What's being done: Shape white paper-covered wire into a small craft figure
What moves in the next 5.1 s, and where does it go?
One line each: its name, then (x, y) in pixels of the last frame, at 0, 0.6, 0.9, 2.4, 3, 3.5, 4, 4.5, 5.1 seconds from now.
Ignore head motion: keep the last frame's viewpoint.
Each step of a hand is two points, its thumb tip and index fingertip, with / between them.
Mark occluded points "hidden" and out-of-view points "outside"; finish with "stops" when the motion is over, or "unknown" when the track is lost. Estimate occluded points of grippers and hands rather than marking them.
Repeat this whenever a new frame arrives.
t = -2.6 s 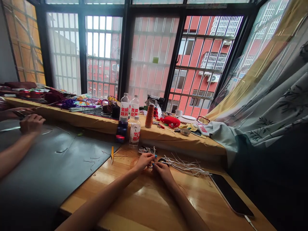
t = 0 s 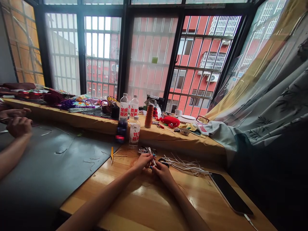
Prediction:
small folded white wire piece: (152, 157) (155, 163) hidden hidden hidden hidden (157, 164) stops
long white paper-covered wire: hidden hidden hidden hidden hidden (184, 166) (161, 155) (157, 169) (157, 169)
thin orange thread: (133, 164) (133, 164) (133, 164) (146, 175) (142, 170) (141, 170) (140, 171) (136, 165) (134, 165)
left hand: (156, 155)/(154, 160) (154, 154)/(155, 165) (155, 166)/(153, 166) (144, 158)/(145, 157) (144, 154)/(144, 154) (141, 155)/(143, 155) (159, 165)/(160, 165) stops
right hand: (152, 166)/(151, 167) (156, 162)/(153, 160) (166, 158)/(162, 156) (158, 167)/(156, 165) (169, 162)/(168, 160) (180, 160)/(179, 161) (162, 155)/(159, 159) (159, 160)/(159, 165) (158, 160)/(158, 166)

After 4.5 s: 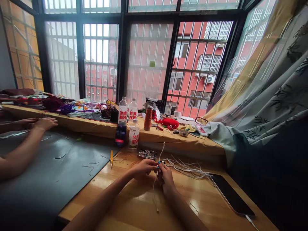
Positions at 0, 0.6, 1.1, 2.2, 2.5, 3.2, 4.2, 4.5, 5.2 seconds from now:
small folded white wire piece: (157, 167) (157, 167) (156, 167) (156, 162) (155, 162) (155, 165) (156, 163) (155, 161) (151, 169)
long white paper-covered wire: (157, 172) (157, 172) (156, 174) (162, 162) (162, 162) (159, 159) (164, 161) (169, 157) (190, 161)
thin orange thread: (135, 168) (133, 168) (133, 168) (133, 168) (133, 168) (133, 168) (133, 168) (141, 171) (141, 176)
left hand: (159, 168)/(159, 171) (157, 169)/(158, 169) (156, 168)/(156, 168) (157, 161)/(155, 163) (157, 161)/(156, 165) (157, 164)/(155, 167) (158, 163)/(156, 167) (156, 160)/(154, 165) (151, 174)/(152, 172)
right hand: (158, 162)/(159, 167) (158, 162)/(158, 168) (156, 163)/(154, 169) (158, 165)/(157, 165) (158, 166)/(156, 163) (158, 164)/(156, 164) (158, 162)/(156, 164) (167, 158)/(166, 159) (186, 161)/(185, 162)

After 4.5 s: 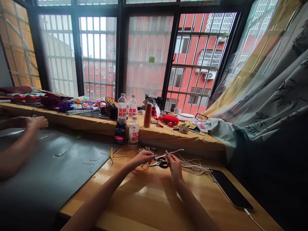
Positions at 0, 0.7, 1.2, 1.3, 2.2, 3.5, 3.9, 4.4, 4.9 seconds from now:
small folded white wire piece: (155, 157) (151, 165) (154, 163) (154, 163) (158, 160) (155, 164) (160, 161) (163, 156) (162, 157)
long white paper-covered wire: (169, 153) (190, 157) hidden hidden hidden hidden hidden hidden hidden
left hand: (156, 157)/(154, 162) (151, 170)/(153, 169) (152, 169)/(153, 168) (153, 170)/(154, 168) (155, 160)/(156, 161) (152, 163)/(158, 156) (157, 159)/(158, 161) (154, 157)/(158, 158) (152, 164)/(153, 165)
right hand: (167, 154)/(166, 156) (186, 157)/(185, 158) (183, 159)/(181, 159) (178, 159)/(175, 156) (161, 160)/(158, 159) (156, 161)/(151, 169) (161, 158)/(160, 165) (165, 155)/(161, 156) (161, 157)/(160, 159)

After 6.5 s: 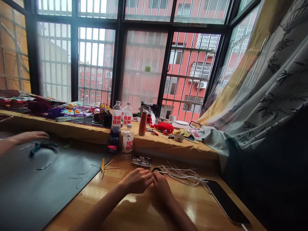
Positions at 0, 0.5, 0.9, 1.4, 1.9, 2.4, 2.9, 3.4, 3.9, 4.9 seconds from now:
small folded white wire piece: (151, 170) (149, 170) (153, 171) (152, 171) (150, 171) (150, 166) (150, 164) (154, 169) (152, 170) (154, 179)
thin orange thread: hidden (138, 181) (135, 180) (131, 178) (127, 176) (132, 180) (133, 181) (131, 180) (128, 178) (128, 178)
left hand: (148, 181)/(149, 182) (146, 171)/(147, 173) (147, 176)/(150, 177) (146, 173)/(148, 176) (146, 168)/(148, 171) (143, 163)/(146, 164) (142, 163)/(145, 163) (151, 165)/(152, 170) (147, 169)/(149, 169) (148, 177)/(151, 176)
right hand: (153, 175)/(151, 181) (149, 178)/(145, 179) (157, 173)/(153, 174) (151, 180)/(147, 180) (151, 172)/(152, 167) (155, 168)/(159, 164) (152, 173)/(149, 175) (150, 173)/(147, 177) (155, 170)/(154, 175) (155, 174)/(155, 180)

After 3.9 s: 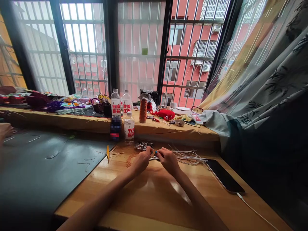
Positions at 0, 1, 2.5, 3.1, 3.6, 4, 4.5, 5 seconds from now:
small folded white wire piece: (154, 153) (157, 160) (153, 151) (152, 153) (155, 155) (154, 152) (150, 150) (158, 158)
left hand: (150, 153)/(152, 153) (151, 159)/(154, 158) (149, 151)/(151, 150) (149, 151)/(151, 150) (151, 155)/(154, 154) (151, 148)/(152, 149) (147, 148)/(149, 148) (154, 161)/(158, 159)
right hand: (158, 153)/(156, 157) (158, 156)/(158, 161) (155, 154)/(151, 156) (152, 160)/(147, 161) (157, 152)/(156, 155) (159, 157)/(158, 161) (147, 167)/(144, 172) (160, 154)/(160, 158)

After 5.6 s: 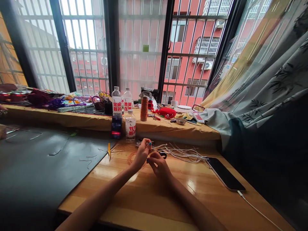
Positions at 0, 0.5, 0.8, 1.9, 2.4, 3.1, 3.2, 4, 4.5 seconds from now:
small folded white wire piece: (155, 148) (159, 157) (160, 158) (154, 153) (155, 152) (157, 151) (157, 151) (155, 151) (155, 153)
left hand: (151, 143)/(151, 145) (156, 155)/(158, 155) (158, 157)/(160, 160) (154, 150)/(154, 153) (155, 150)/(156, 151) (157, 151)/(157, 151) (156, 150)/(156, 151) (153, 151)/(156, 149) (155, 151)/(157, 148)
right hand: (149, 160)/(146, 162) (163, 151)/(161, 152) (164, 153)/(162, 154) (154, 152)/(150, 156) (157, 151)/(154, 153) (158, 150)/(155, 151) (157, 150)/(154, 151) (156, 153)/(154, 155) (156, 154)/(153, 155)

